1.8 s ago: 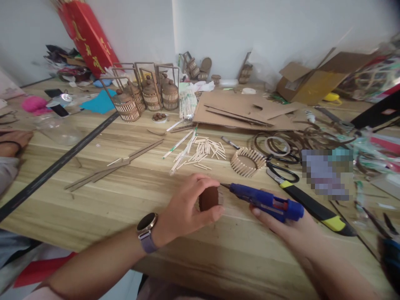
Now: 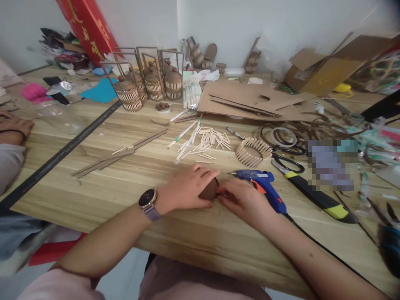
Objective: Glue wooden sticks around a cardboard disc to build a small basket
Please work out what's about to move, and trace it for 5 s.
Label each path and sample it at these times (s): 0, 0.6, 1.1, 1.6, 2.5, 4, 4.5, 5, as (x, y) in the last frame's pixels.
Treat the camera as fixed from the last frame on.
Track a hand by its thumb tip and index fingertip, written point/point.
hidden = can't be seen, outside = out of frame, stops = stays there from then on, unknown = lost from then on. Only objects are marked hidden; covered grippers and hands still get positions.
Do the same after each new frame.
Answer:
brown cardboard disc: (209, 188) (208, 188) (208, 189) (208, 188) (209, 189) (207, 178) stops
blue hot glue gun: (259, 179) (259, 179) (259, 179) (259, 179) (259, 179) (256, 177) (252, 186) (244, 198)
left hand: (212, 204)/(221, 175) (211, 204)/(219, 174) (211, 204)/(219, 174) (211, 203)/(219, 174) (211, 204)/(220, 174) (208, 190)/(215, 165) stops
right hand: (222, 195)/(218, 198) (220, 196)/(215, 198) (220, 197)/(216, 198) (219, 197)/(215, 198) (220, 196)/(214, 189) (263, 193)/(263, 193) (242, 197)/(240, 195) (238, 204)/(238, 205)

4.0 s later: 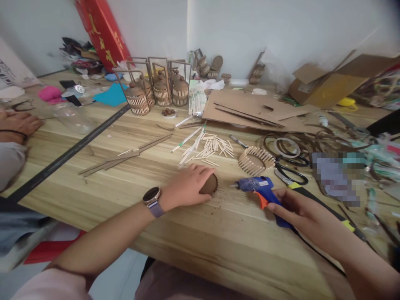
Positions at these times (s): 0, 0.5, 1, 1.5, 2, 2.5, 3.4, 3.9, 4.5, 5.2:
blue hot glue gun: (259, 186) (254, 195) (246, 206) (245, 206) (244, 206) (244, 206) (255, 201) (239, 209) stops
right hand: (266, 202)/(266, 203) (244, 206)/(242, 204) (240, 212)/(239, 213) (239, 212)/(239, 213) (239, 211)/(239, 213) (239, 210)/(239, 212) (250, 209)/(246, 212) (243, 191)/(245, 190) (225, 168)/(220, 166) (220, 175)/(218, 178)

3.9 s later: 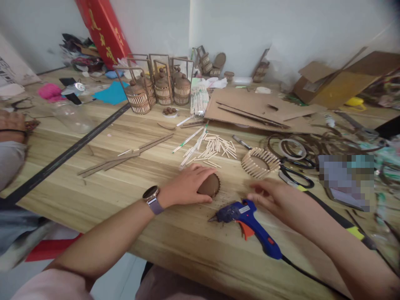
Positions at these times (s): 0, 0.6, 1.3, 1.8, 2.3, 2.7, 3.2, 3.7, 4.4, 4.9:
blue hot glue gun: (242, 214) (242, 214) (242, 214) (242, 214) (242, 214) (242, 214) (243, 213) (263, 197) (260, 195) (253, 202)
short wooden stick: hidden hidden (221, 176) (214, 190) stops
left hand: (213, 201)/(221, 172) (212, 203)/(217, 169) (212, 200)/(215, 168) (212, 199)/(216, 168) (212, 199)/(216, 168) (212, 198)/(216, 168) (212, 194)/(218, 164) stops
right hand: (247, 194)/(248, 193) (228, 169)/(222, 167) (222, 178)/(220, 181) (217, 191)/(214, 195) (216, 191)/(215, 196) (218, 191)/(212, 192) (253, 236)/(258, 234) (271, 218)/(278, 217) (247, 204)/(246, 203) (246, 211)/(242, 211)

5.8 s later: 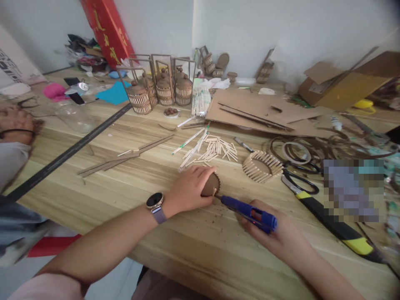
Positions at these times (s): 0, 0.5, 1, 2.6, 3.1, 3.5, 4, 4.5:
blue hot glue gun: (249, 213) (250, 214) (249, 214) (245, 222) stops
short wooden stick: hidden hidden hidden hidden hidden hidden (239, 169) (223, 189)

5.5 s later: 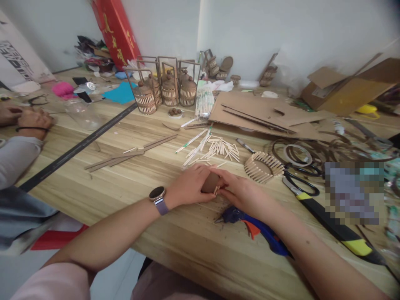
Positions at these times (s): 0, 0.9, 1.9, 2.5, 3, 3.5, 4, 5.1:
blue hot glue gun: (244, 218) (244, 218) (247, 210) (269, 193) (251, 201) (250, 202) (250, 202) (259, 208)
right hand: (221, 190)/(207, 169) (223, 189)/(205, 177) (264, 226)/(268, 223) (258, 207)/(255, 209) (244, 208)/(237, 202) (244, 208)/(239, 204) (243, 208)/(239, 206) (257, 216)/(257, 221)

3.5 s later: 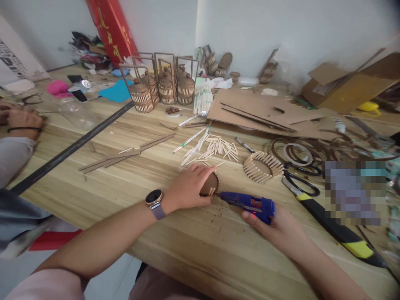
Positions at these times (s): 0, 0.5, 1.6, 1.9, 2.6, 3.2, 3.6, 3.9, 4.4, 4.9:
blue hot glue gun: (249, 204) (248, 204) (258, 211) (253, 212) (243, 214) stops
short wooden stick: (220, 163) (220, 163) (220, 163) (220, 163) (220, 163) (218, 192) stops
right hand: (242, 210)/(238, 205) (241, 210)/(237, 207) (255, 219)/(256, 223) unknown

